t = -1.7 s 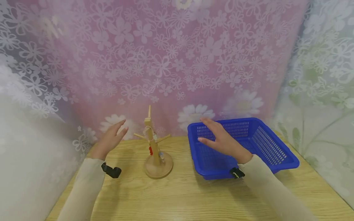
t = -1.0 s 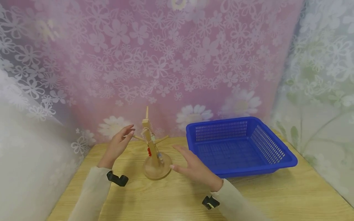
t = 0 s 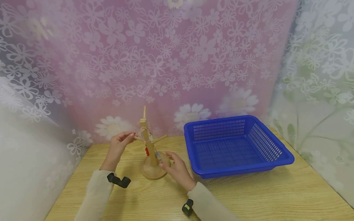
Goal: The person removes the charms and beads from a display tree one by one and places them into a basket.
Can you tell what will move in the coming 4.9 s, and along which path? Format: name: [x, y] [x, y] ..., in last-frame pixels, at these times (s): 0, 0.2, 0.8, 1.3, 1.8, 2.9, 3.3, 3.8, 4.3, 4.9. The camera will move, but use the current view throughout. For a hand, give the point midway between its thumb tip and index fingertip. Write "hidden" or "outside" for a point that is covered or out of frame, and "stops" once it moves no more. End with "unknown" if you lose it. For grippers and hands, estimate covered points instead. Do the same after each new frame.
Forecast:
pastel figurine keychain: [159, 157] [159, 157] [159, 157] [158, 157] [158, 157] [162, 149] [162, 146] [163, 145] [166, 143] [171, 138]
right hand: [166, 157] [166, 157] [164, 157] [162, 158] [162, 161] [166, 153] [166, 151] [167, 149] [170, 147] [175, 142]

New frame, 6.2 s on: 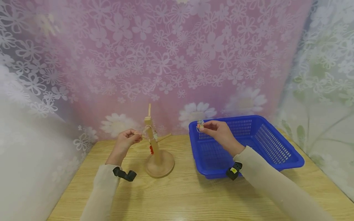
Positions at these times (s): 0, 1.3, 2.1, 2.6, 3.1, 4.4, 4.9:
pastel figurine keychain: [200, 124] [218, 124] [221, 145] [228, 154] stops
right hand: [204, 128] [222, 128] [225, 135] [218, 131] [199, 132] [169, 138] [163, 135]

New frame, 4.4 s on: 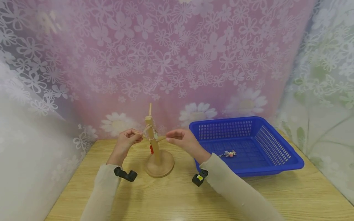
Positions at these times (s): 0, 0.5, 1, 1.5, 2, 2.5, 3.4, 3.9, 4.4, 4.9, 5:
right hand: [170, 138] [163, 135] [160, 133] [158, 132] [157, 131] [156, 131] [158, 131] [157, 129] [156, 127] [155, 124] [154, 124]

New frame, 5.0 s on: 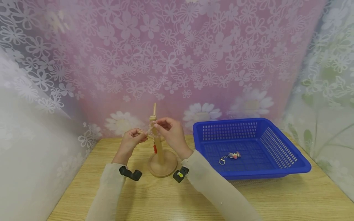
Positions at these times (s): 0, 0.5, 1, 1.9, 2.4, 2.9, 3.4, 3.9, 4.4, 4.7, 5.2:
pink bead bracelet: [152, 130] [151, 130] [149, 130] [175, 129] [191, 129] [205, 128] [214, 126] [219, 127] [222, 133] [224, 139] [223, 143]
left hand: [151, 133] [150, 133] [150, 134] [151, 134] [150, 134] [151, 134] [152, 136] [150, 140] [153, 141] [150, 138] [144, 115]
right hand: [158, 124] [157, 124] [155, 124] [180, 124] [197, 124] [211, 123] [219, 121] [224, 122] [227, 128] [229, 134] [227, 138]

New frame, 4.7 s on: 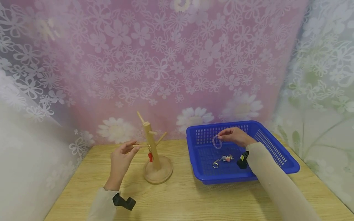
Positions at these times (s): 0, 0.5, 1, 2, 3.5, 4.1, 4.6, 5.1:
pink bead bracelet: [217, 142] [216, 146] [213, 151] [210, 157] stops
red charm keychain: [150, 157] [150, 157] [150, 157] [150, 157] [150, 157] [150, 157] [157, 155] [157, 153]
left hand: [143, 143] [136, 120] [142, 111] [142, 115] [141, 121] stops
right hand: [221, 137] [220, 141] [217, 146] [210, 138] [172, 151] [168, 157] [165, 157] [164, 155]

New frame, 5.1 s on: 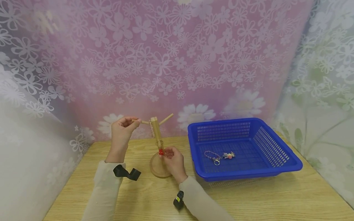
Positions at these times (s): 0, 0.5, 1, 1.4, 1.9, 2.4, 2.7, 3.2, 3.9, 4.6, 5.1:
red charm keychain: [161, 152] [164, 152] [165, 153] [163, 152] [163, 152] [164, 151] [164, 151] [166, 149] [184, 138] [207, 131] [219, 128]
right hand: [166, 153] [167, 153] [168, 154] [165, 155] [165, 155] [166, 155] [166, 154] [168, 152] [185, 141] [206, 134] [218, 132]

